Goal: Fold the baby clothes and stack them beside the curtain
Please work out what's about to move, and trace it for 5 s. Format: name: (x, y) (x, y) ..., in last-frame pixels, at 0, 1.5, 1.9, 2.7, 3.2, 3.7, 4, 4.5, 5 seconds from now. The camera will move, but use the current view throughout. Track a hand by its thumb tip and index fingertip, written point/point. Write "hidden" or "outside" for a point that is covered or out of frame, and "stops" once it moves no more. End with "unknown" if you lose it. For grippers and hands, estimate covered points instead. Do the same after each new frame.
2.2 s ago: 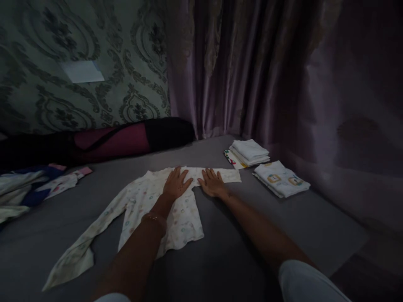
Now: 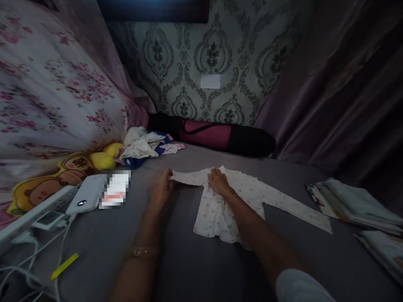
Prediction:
left hand: (169, 182)/(172, 177) (161, 167)/(159, 164) (159, 168)/(157, 168) (207, 178)/(203, 171) (172, 172)/(170, 168) (164, 173)/(163, 168) (164, 172)/(163, 168) (173, 184)/(170, 185) (204, 222)/(192, 226)
right hand: (209, 175)/(211, 170) (205, 177)/(210, 170) (205, 178)/(209, 170) (209, 178)/(209, 169) (209, 177)/(211, 169) (209, 176)/(214, 169) (212, 175)/(218, 169) (255, 193)/(250, 194) (263, 240)/(270, 251)

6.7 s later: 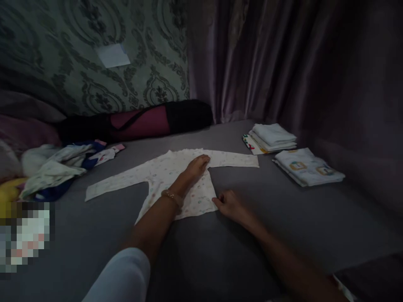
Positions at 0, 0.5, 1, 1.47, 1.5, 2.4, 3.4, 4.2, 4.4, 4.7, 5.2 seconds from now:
left hand: (208, 163)/(212, 160) (210, 164)/(211, 158) (211, 165)/(211, 158) (211, 165)/(211, 158) (211, 165)/(211, 158) (212, 164)/(211, 157) (145, 211)/(138, 223) (140, 222)/(134, 233) (141, 221)/(133, 233) (141, 222)/(131, 233) (146, 200)/(151, 197)
right hand: (214, 199)/(219, 205) (214, 205)/(220, 216) (219, 206)/(223, 214) (221, 202)/(227, 211) (220, 202)/(227, 211) (208, 212)/(202, 207) (143, 183)/(143, 181) (143, 176)/(144, 176) (141, 177)/(143, 177) (137, 183)/(141, 179) (171, 173)/(169, 164)

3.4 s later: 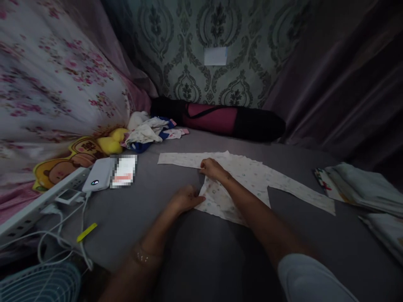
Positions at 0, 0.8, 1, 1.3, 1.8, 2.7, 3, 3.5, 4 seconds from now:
left hand: (205, 197)/(195, 204) (199, 205)/(191, 211) (199, 204)/(190, 211) (201, 205)/(189, 210) (213, 189)/(211, 188) (223, 209)/(224, 190) (232, 214)/(230, 200) (244, 223)/(242, 225) (256, 203)/(258, 195)
right hand: (201, 171)/(201, 168) (203, 165)/(202, 165) (201, 165)/(201, 165) (198, 168)/(200, 167) (232, 174)/(229, 165) (247, 234)/(238, 211) (269, 252)/(254, 235) (276, 236)/(262, 234) (267, 196)/(269, 204)

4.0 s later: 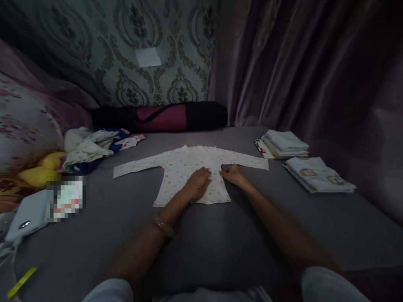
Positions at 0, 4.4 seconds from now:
left hand: (210, 180)/(212, 174) (180, 150)/(180, 152)

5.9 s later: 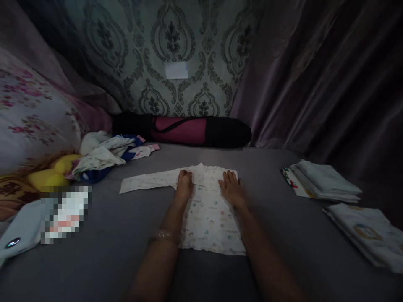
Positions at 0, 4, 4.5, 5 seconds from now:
left hand: (192, 177)/(195, 178) (204, 158)/(202, 154) (178, 164)/(178, 162) (185, 178)/(188, 169)

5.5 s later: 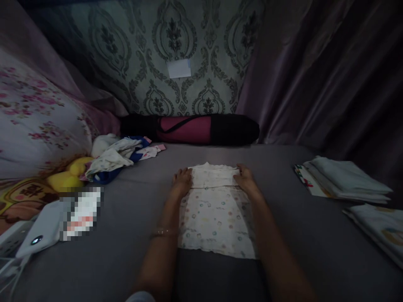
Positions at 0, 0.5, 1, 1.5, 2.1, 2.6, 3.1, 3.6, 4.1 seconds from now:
left hand: (190, 177)/(192, 170) (191, 174)/(191, 168) (202, 179)/(203, 170) (204, 178)/(195, 170) (203, 177)/(197, 170) (202, 178)/(193, 170) (186, 185)/(185, 179) (193, 225)/(196, 206) (216, 222)/(214, 201)
right hand: (236, 177)/(235, 165) (238, 175)/(233, 166) (206, 185)/(204, 173) (219, 181)/(224, 172) (226, 179)/(235, 172) (227, 179)/(236, 172) (261, 189)/(253, 185) (250, 227)/(240, 212) (223, 222)/(216, 203)

